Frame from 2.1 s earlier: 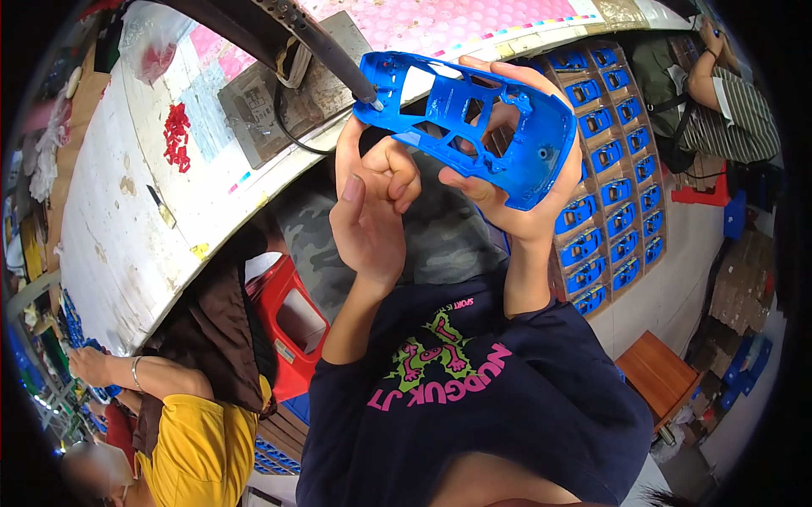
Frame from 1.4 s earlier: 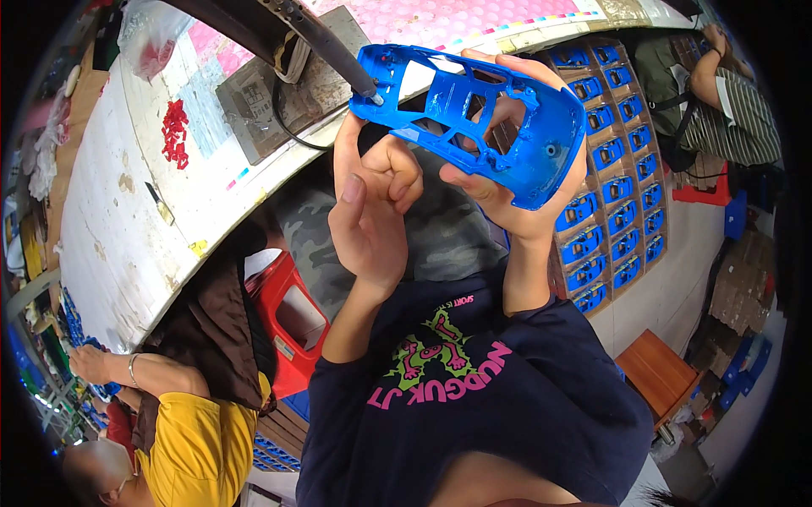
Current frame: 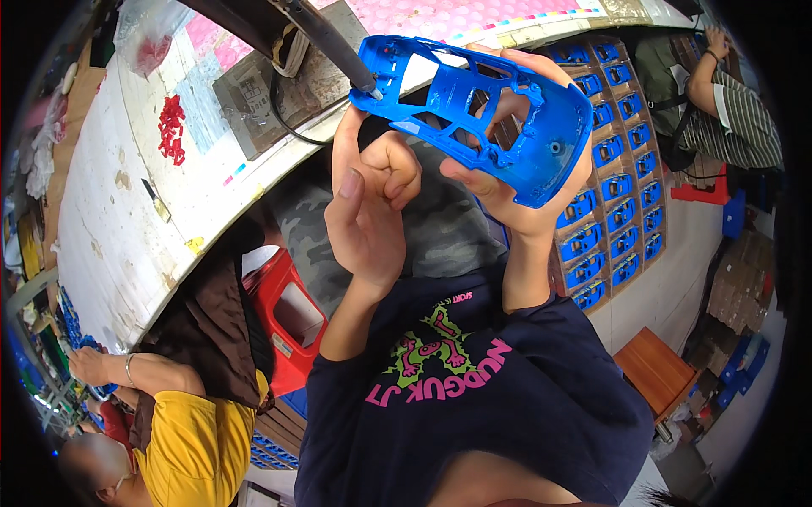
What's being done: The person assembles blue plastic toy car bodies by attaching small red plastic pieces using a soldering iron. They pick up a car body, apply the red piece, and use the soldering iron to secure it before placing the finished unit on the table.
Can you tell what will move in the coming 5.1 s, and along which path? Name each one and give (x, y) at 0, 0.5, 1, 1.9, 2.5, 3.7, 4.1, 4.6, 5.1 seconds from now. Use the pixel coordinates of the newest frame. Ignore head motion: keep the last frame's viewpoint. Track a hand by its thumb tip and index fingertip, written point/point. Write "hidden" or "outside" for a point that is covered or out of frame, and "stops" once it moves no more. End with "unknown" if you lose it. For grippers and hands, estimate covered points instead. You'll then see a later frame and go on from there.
blue toy car body: (472, 114) (472, 110) (447, 133) (436, 233) (430, 231) (106, 213) (119, 235) stops
left hand: (337, 169)/(362, 97) (334, 166)/(363, 93) (365, 175)/(382, 130) (373, 263)/(361, 255) (435, 277)/(400, 275) (122, 195)/(94, 210) (160, 115)/(156, 111) (147, 121)/(144, 119) (156, 123)/(152, 117)
right hand: (428, 172)/(516, 51) (423, 167)/(510, 44) (429, 175)/(478, 93) (475, 272)/(463, 193) (490, 239)/(403, 221) (405, 211)/(395, 205) (403, 213)/(393, 208) (405, 210)/(393, 208) (511, 43)/(492, 44)

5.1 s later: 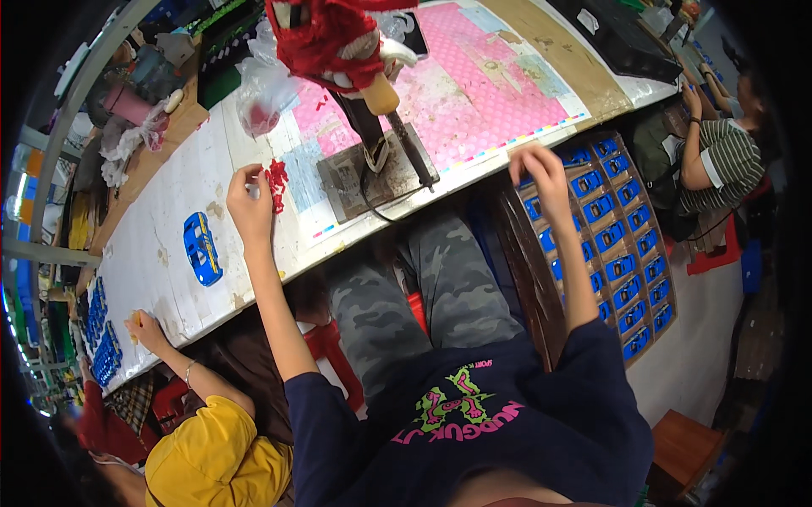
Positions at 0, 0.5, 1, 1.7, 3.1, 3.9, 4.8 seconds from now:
left hand: (262, 173)/(260, 167) (269, 176)/(267, 172) (271, 173)/(271, 170) (370, 107)/(367, 78) (267, 180)/(264, 183) (265, 174)/(264, 173) (246, 175)/(243, 179)
right hand: (520, 155)/(508, 157) (419, 68)/(430, 66) (415, 71)/(420, 71) (393, 100)/(391, 91) (442, 47)/(438, 49) (442, 44)/(437, 47) (498, 48)/(493, 46)

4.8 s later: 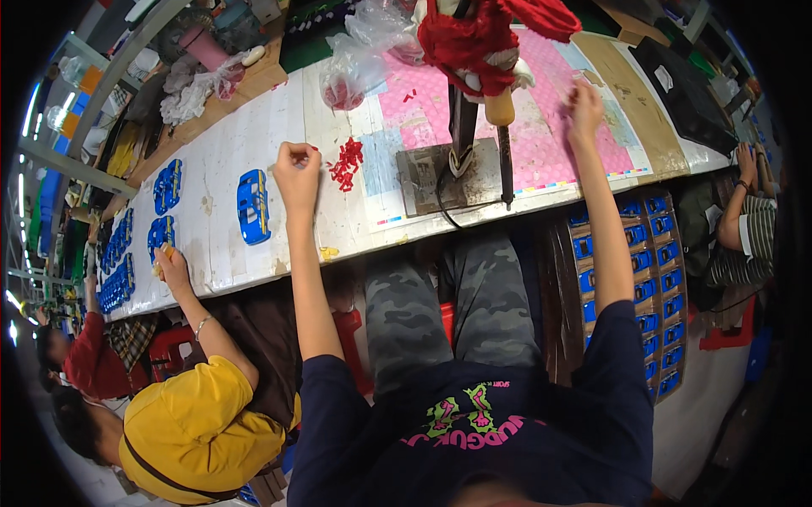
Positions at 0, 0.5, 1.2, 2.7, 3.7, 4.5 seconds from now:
small red plastic piece: (313, 150) (378, 223) (432, 344) (428, 351) hidden hidden
left hand: (314, 150)/(310, 153) (367, 218)/(350, 202) (427, 333)/(420, 337) (428, 359)/(419, 342) (324, 169)/(321, 159) (327, 185)/(324, 183)
right hand: (578, 86)/(573, 83) (504, 350)/(495, 345) (435, 349)/(435, 353) (433, 352)/(431, 354) (481, 290)/(485, 292) (475, 296)/(476, 298)

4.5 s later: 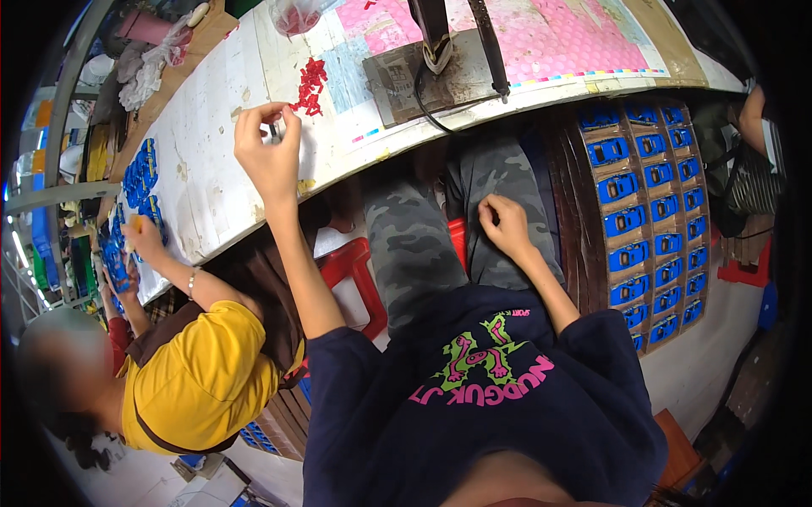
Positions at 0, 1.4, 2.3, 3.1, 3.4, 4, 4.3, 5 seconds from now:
blue toy car body: hidden hidden hidden (637, 19) (637, 19) (637, 19) (637, 19) (599, 15)
small knife with taped handle: (273, 132) (273, 132) (337, 160) (350, 166) (350, 172) (274, 139) (281, 140) (281, 140)
small red plastic piece: (292, 106) (283, 233) (312, 177) (329, 156) (331, 157) (279, 196) (303, 236) (384, 238)
left hand: (288, 112)/(285, 110) (272, 235)/(277, 225) (304, 176)/(307, 170) (329, 158)/(326, 154) (328, 159)/(326, 156) (272, 200)/(269, 196) (297, 239)/(294, 236) (380, 243)/(374, 240)
right hand: (482, 210)/(484, 212) (312, 172)/(314, 169) (351, 167)/(354, 158) (362, 175)/(372, 172) (363, 184)/(365, 178) (289, 172)/(293, 141) (427, 249)/(424, 232) (611, 39)/(630, 21)

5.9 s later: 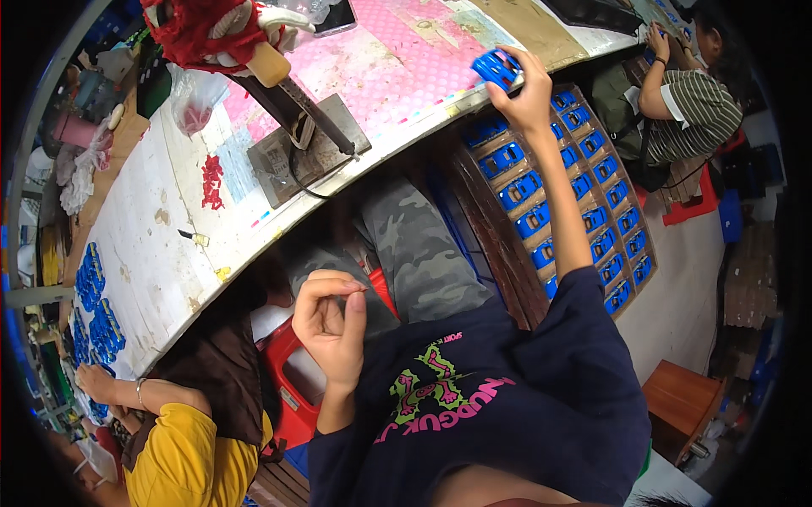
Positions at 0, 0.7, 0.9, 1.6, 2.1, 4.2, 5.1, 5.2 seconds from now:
blue toy car body: (499, 71) (454, 247) (451, 249) (442, 261) (459, 281) (464, 306) (453, 291) (448, 292)
small red plastic piece: (362, 289) (431, 263) (423, 264) (418, 273) (439, 291) hidden hidden hidden
left hand: (359, 292)/(350, 287) (427, 267)/(418, 252) (418, 266)/(407, 253) (414, 279)/(402, 251) (440, 314)/(421, 285) (453, 333)/(454, 334) (435, 313)/(414, 276) (409, 296)/(388, 257)
right hand: (481, 87)/(498, 52) (446, 286)/(467, 196) (443, 288)/(466, 200) (442, 297)/(454, 216) (463, 322)/(447, 245) (506, 380)/(446, 267) (497, 373)/(441, 267) (512, 385)/(443, 282)

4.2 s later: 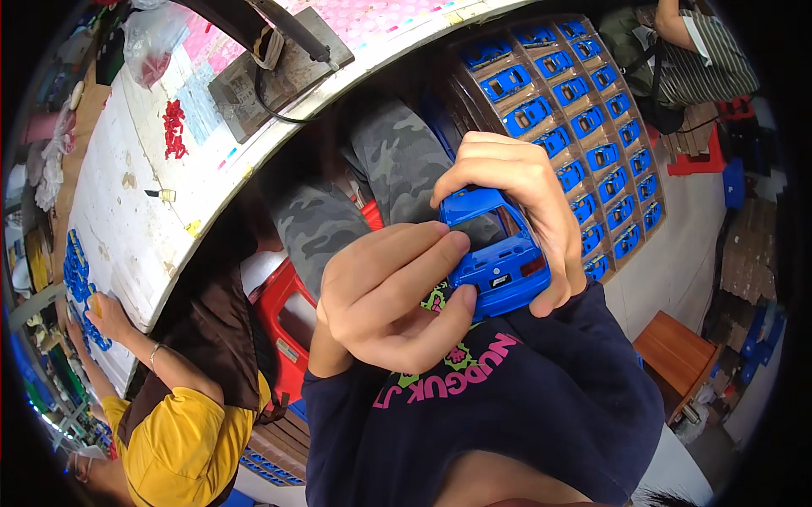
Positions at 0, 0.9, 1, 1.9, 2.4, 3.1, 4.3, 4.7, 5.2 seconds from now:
blue toy car body: (492, 251) (474, 230) (468, 231) (415, 117) (404, 74) (408, 81) stops
left hand: (470, 284)/(475, 289) (447, 257)/(418, 207) (411, 235)/(381, 184) (321, 150)/(352, 132) (282, 113)/(335, 84) (262, 116)/(336, 75) unknown
right hand: (539, 349)/(458, 196) (524, 336)/(450, 196) (539, 348)/(454, 215) (416, 147)/(435, 95) (393, 112)/(418, 41) (401, 117)/(410, 26) (404, 119)/(418, 29) stops

